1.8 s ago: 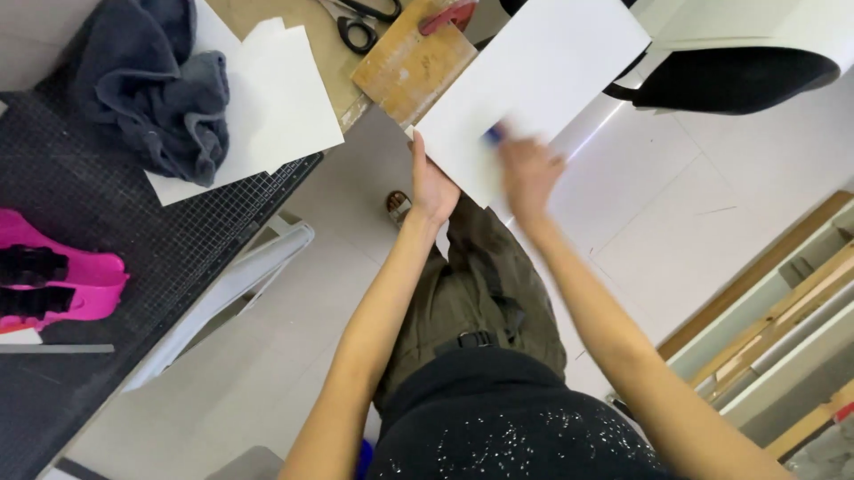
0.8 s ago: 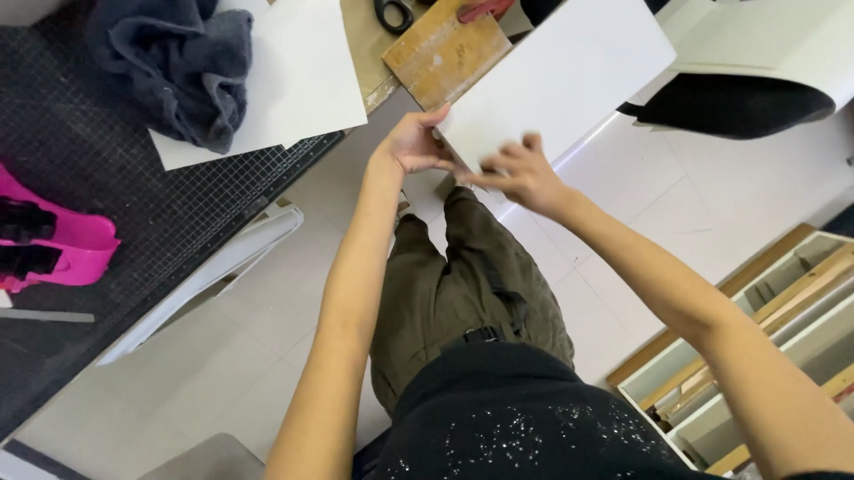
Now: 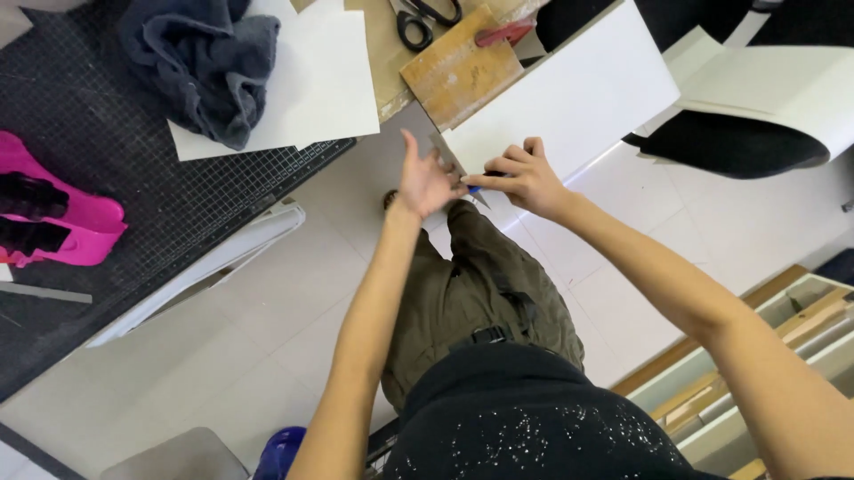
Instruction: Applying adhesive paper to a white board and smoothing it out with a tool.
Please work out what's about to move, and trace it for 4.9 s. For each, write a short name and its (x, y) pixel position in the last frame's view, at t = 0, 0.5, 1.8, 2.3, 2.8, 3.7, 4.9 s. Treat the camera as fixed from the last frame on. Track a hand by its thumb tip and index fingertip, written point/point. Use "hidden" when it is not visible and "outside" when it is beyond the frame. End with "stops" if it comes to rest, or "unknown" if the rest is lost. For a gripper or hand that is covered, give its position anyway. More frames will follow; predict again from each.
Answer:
blue and black squeegee: (482, 183) (457, 146) (539, 61) (479, 128) (531, 141) (626, 101) (463, 135)
left hand: (401, 126)/(453, 135) (423, 135)/(467, 122) (468, 134)/(475, 126) (446, 116)/(479, 116) (482, 125)/(481, 120) (487, 126)/(471, 116) (427, 120)/(461, 129)
right hand: (483, 165)/(466, 171) (466, 145)/(459, 123) (538, 81)/(531, 60) (533, 108)/(538, 94) (523, 158)/(526, 143) (581, 136)/(593, 120) (461, 152)/(448, 143)

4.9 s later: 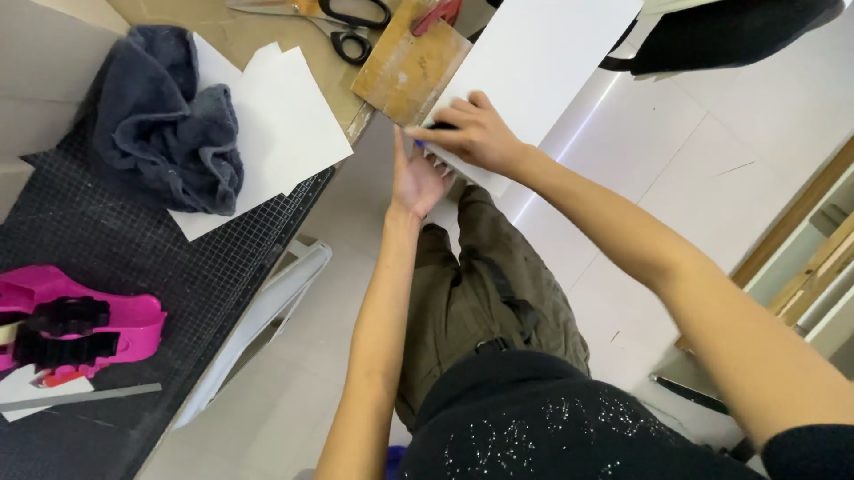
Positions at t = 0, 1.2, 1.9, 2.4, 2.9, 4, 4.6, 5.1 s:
blue and black squeegee: (430, 135) (473, 147) (520, 118) (464, 138) (512, 27) (534, 76) (492, 189) (520, 119)
white paper-covered board: (523, 72) (525, 69) (523, 77) (495, 114) (481, 125) (488, 124) (488, 124) (478, 145)
left hand: (397, 132)/(434, 127) (437, 118)/(441, 111) (452, 152)/(432, 136) (439, 175)/(415, 177) (431, 168)/(417, 168) (434, 163)/(402, 166) (431, 165)/(415, 168) (426, 188)/(413, 190)
right hand: (434, 152)/(418, 148) (489, 144)/(476, 135) (526, 121)/(530, 97) (477, 139)/(462, 125) (500, 56)/(494, 32) (537, 105)/(537, 75) (495, 185)/(501, 170) (515, 137)/(518, 120)

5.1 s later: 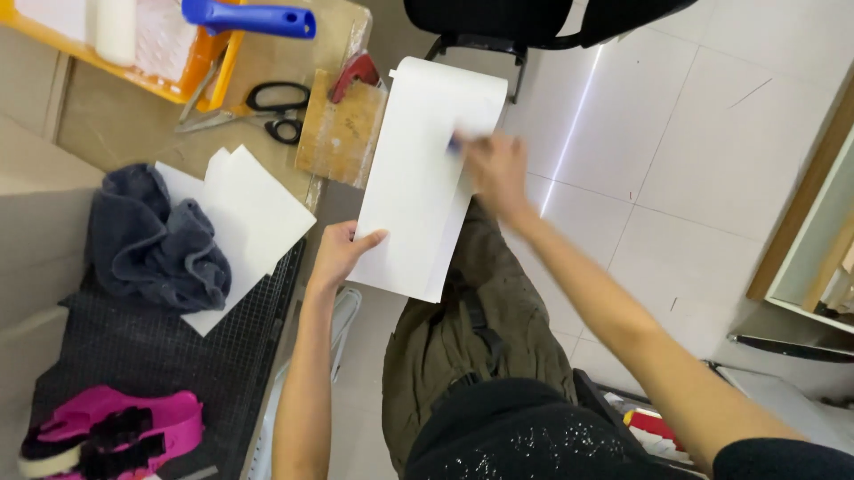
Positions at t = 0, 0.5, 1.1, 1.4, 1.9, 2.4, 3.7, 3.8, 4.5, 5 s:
blue and black squeegee: (459, 143) (397, 132) (438, 95) (455, 140) (401, 115) (382, 145) (380, 202) (403, 125) (391, 162) (440, 148)
white paper-covered board: (427, 179) (418, 201) (417, 206) (419, 198) (419, 201) (418, 202) (432, 172) (428, 177) (415, 206) (422, 203)
left hand: (388, 236)/(380, 239) (376, 253)/(373, 254) (378, 256)/(370, 257) (379, 251)/(372, 254) (376, 249)/(376, 251) (374, 251)/(370, 259) (389, 228)/(380, 235) (386, 232)/(372, 243) (372, 252)/(374, 251) (379, 253)/(373, 256)
right hand: (461, 159)/(455, 145) (415, 132)/(391, 113) (429, 122)/(422, 115) (456, 157)/(435, 148) (405, 102)/(377, 110) (385, 130)/(364, 148) (384, 190)/(369, 194) (412, 141)/(401, 138) (406, 164)/(385, 154) (453, 158)/(436, 142)

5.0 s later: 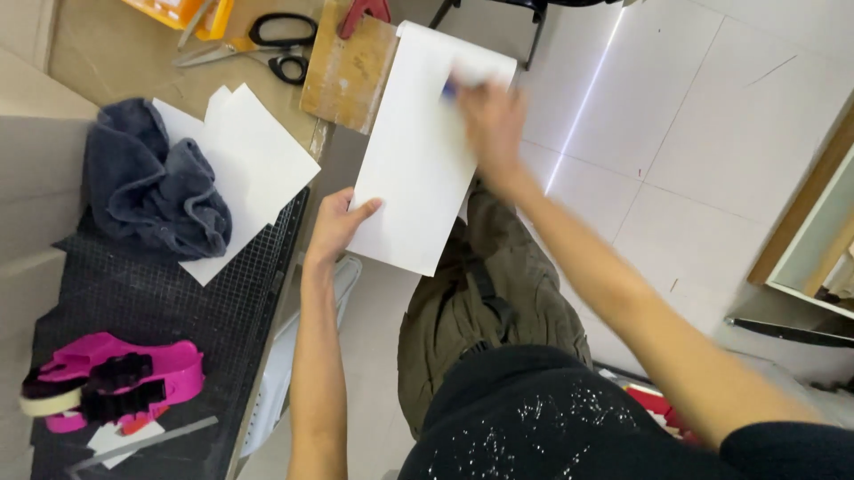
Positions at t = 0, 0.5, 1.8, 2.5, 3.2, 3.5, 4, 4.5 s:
blue and black squeegee: (452, 88) (441, 196) (417, 14) (460, 30) (484, 36) (422, 12) outside (451, 23)
white paper-covered board: (430, 149) (433, 149) (429, 132) (429, 131) (436, 135) stops
left hand: (382, 200)/(376, 204) (392, 202)/(381, 207) (433, 104)/outside (430, 99)/outside (435, 95)/outside (435, 98)/outside (430, 108)/outside (433, 101)/outside
right hand: (465, 101)/(448, 80) (440, 183)/(438, 175) (430, 17)/(407, 12) (473, 28)/(449, 34) (474, 39)/(458, 22) (432, 9)/outside (441, 20)/outside (449, 30)/(426, 7)

